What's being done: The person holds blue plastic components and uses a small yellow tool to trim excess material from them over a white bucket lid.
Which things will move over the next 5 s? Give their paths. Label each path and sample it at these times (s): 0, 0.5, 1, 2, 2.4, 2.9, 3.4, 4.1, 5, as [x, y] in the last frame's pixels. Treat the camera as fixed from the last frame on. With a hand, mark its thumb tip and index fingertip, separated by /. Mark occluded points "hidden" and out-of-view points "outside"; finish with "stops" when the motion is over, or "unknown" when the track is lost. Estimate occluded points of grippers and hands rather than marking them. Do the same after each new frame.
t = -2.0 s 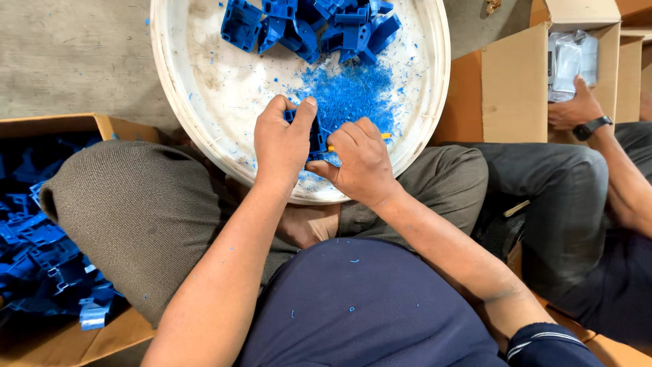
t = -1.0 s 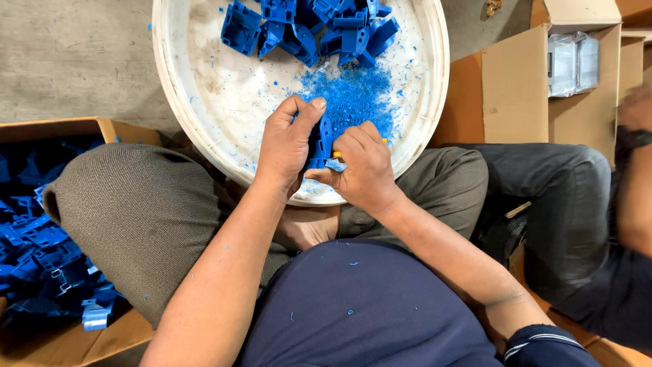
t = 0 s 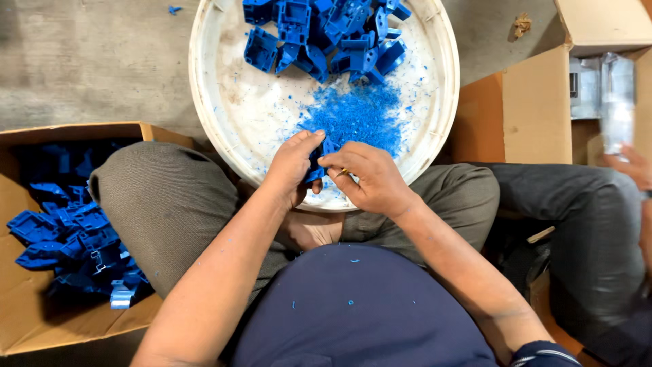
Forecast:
blue plastic component: [320, 163] [321, 173] [358, 145] [297, 148] [295, 151] [294, 150] [298, 154] [299, 156] [314, 141]
yellow utility knife: [344, 172] [352, 156] [373, 143] [330, 173] [320, 173] [327, 169] [324, 173] [329, 175] [342, 155]
left hand: [320, 132]/[317, 145] [324, 135]/[319, 154] [360, 144]/[352, 128] [285, 125]/[277, 137] [281, 130]/[277, 137] [280, 128]/[276, 139] [284, 130]/[282, 138] [286, 131]/[283, 136] [307, 134]/[300, 115]
right hand: [331, 172]/[325, 162] [336, 161]/[341, 158] [358, 148]/[360, 149] [347, 186]/[334, 173] [331, 183]/[319, 172] [338, 184]/[328, 166] [338, 189]/[328, 173] [336, 190]/[329, 176] [347, 173]/[335, 157]

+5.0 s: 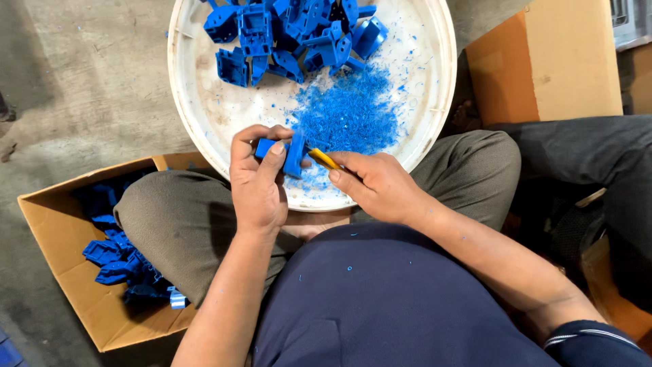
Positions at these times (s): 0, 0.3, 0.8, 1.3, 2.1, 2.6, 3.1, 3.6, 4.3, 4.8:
blue plastic component: [288, 154] [278, 161] [282, 166] [282, 168] [281, 168] [310, 135] [310, 154] [300, 171] [303, 173] [299, 169]
yellow utility knife: [325, 159] [319, 173] [307, 188] [315, 187] [316, 181] [334, 155] [327, 130] [324, 179] [320, 183] [319, 177]
left hand: [279, 149]/[269, 133] [263, 141]/[262, 148] [272, 150]/[268, 156] [271, 150]/[265, 156] [267, 147]/[261, 153] [325, 133]/[323, 132] [304, 151]/[303, 127] [315, 201]/[311, 161] [319, 200]/[317, 164] [328, 185]/[309, 158]
right hand: [330, 177]/[321, 161] [327, 185]/[321, 168] [315, 198]/[310, 191] [325, 199]/[314, 182] [326, 192]/[321, 178] [347, 172]/[346, 162] [324, 147]/[335, 150] [333, 183]/[328, 171] [329, 188]/[326, 175] [335, 182]/[326, 169]

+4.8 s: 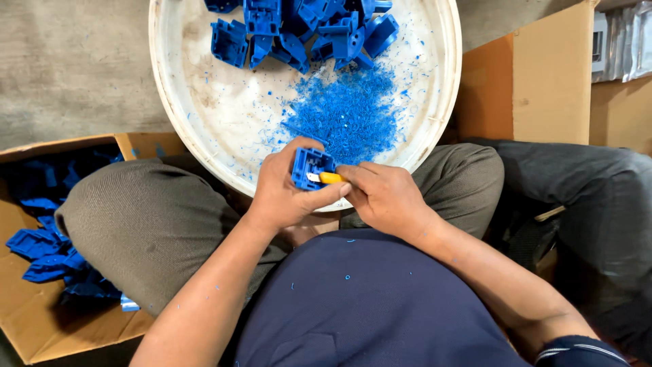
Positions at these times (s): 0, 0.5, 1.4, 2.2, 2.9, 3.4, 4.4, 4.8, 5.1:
blue plastic component: [313, 169] [316, 172] [317, 174] [318, 175] [322, 175] [322, 176] [321, 176] [323, 177] [326, 181]
yellow utility knife: [331, 178] [333, 177] [344, 180] [343, 179] [339, 175] [341, 174] [339, 172] [340, 171] [336, 175]
right hand: [347, 186]/[339, 171] [349, 187]/[339, 168] [350, 185]/[351, 177] [348, 186]/[347, 177] [349, 177]/[345, 176] [348, 176]/[352, 178] [353, 178]/[341, 160] [349, 173]/[350, 180] [344, 174]/[346, 183]

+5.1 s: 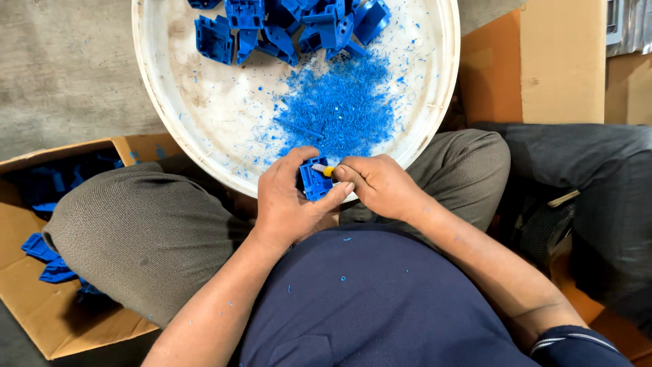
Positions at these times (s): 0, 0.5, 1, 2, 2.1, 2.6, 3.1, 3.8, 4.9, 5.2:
blue plastic component: [316, 178] [312, 170] [311, 173] [310, 174] [312, 177] [313, 176] [307, 171] [310, 175] [311, 165] [323, 158]
yellow utility knife: [329, 171] [325, 170] [337, 167] [332, 170] [330, 174] [330, 182] [334, 179] [330, 183] [331, 167] [365, 153]
left hand: [347, 188]/[317, 154] [343, 177]/[315, 151] [341, 189]/[316, 154] [337, 187]/[314, 153] [335, 188]/[317, 153] [332, 200]/[325, 164] [328, 198]/[318, 156] [327, 208]/[326, 165] [334, 194]/[318, 156] [347, 178]/[330, 140]
right hand: [336, 170]/[340, 178] [335, 173]/[334, 179] [341, 172]/[337, 161] [339, 177]/[333, 164] [337, 178]/[335, 173] [336, 189]/[339, 182] [340, 184]/[335, 172] [332, 192]/[338, 179] [345, 179]/[344, 165] [360, 157]/[353, 142]

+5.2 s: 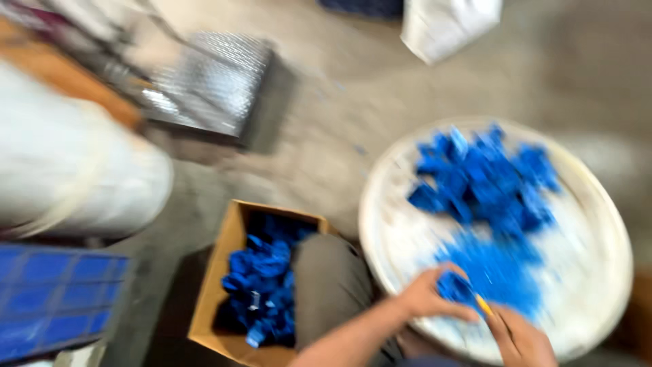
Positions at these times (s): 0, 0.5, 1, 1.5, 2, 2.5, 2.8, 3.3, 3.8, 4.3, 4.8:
blue plastic component: [455, 288] [465, 270] [462, 262] [472, 297] [472, 293] [467, 289] [468, 291] [469, 294] [468, 292] [470, 295] [473, 291]
yellow utility knife: [485, 307] [511, 274] [494, 284] [489, 312] [485, 308] [488, 305] [485, 307] [490, 303] [489, 304] [483, 311] [502, 310]
left hand: [473, 315]/[466, 278] [472, 297]/[459, 261] [467, 298]/[473, 259] [480, 332]/[487, 298] [484, 329]/[488, 293] [481, 323]/[480, 286] [481, 325]/[483, 289] [484, 326]/[484, 287] [484, 327]/[482, 286] [483, 330]/[484, 292] [491, 330]/[487, 284]
right hand: [481, 307]/[476, 293] [509, 278]/[505, 264] [506, 296]/[502, 284] [492, 322]/[498, 312] [490, 317]/[495, 306] [492, 314]/[497, 306] [491, 315]/[495, 312] [497, 309]/[499, 310] [499, 310]/[500, 313] [490, 319]/[498, 324] [511, 314]/[509, 318]

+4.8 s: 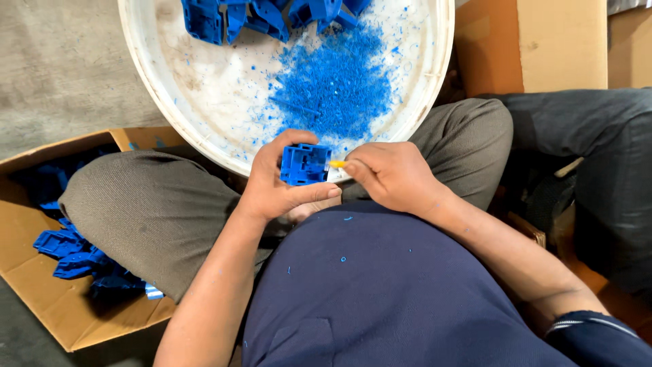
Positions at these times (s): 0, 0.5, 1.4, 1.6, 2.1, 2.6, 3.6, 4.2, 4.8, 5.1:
blue plastic component: [305, 164] [313, 163] [345, 147] [344, 148] [347, 152] [340, 176] [311, 157] [317, 197] [320, 203] [319, 203]
yellow utility knife: [339, 164] [363, 135] [381, 140] [374, 126] [369, 128] [357, 138] [367, 123] [364, 165] [357, 179] [355, 178]
left hand: [335, 193]/[316, 146] [333, 181]/[312, 139] [361, 168]/[340, 128] [365, 167]/[345, 143] [371, 173]/[352, 143] [343, 139]/[343, 149] [337, 165]/[307, 140] [325, 190]/[321, 173] [329, 192]/[329, 182] [326, 192]/[328, 180]
right hand: [347, 165]/[351, 166] [375, 136]/[361, 147] [362, 148]/[360, 137] [359, 135]/[353, 138] [356, 139]/[343, 142] [348, 148]/[346, 159] [365, 134]/[346, 125] [344, 202]/[354, 169] [338, 207]/[360, 185] [337, 206]/[363, 185]

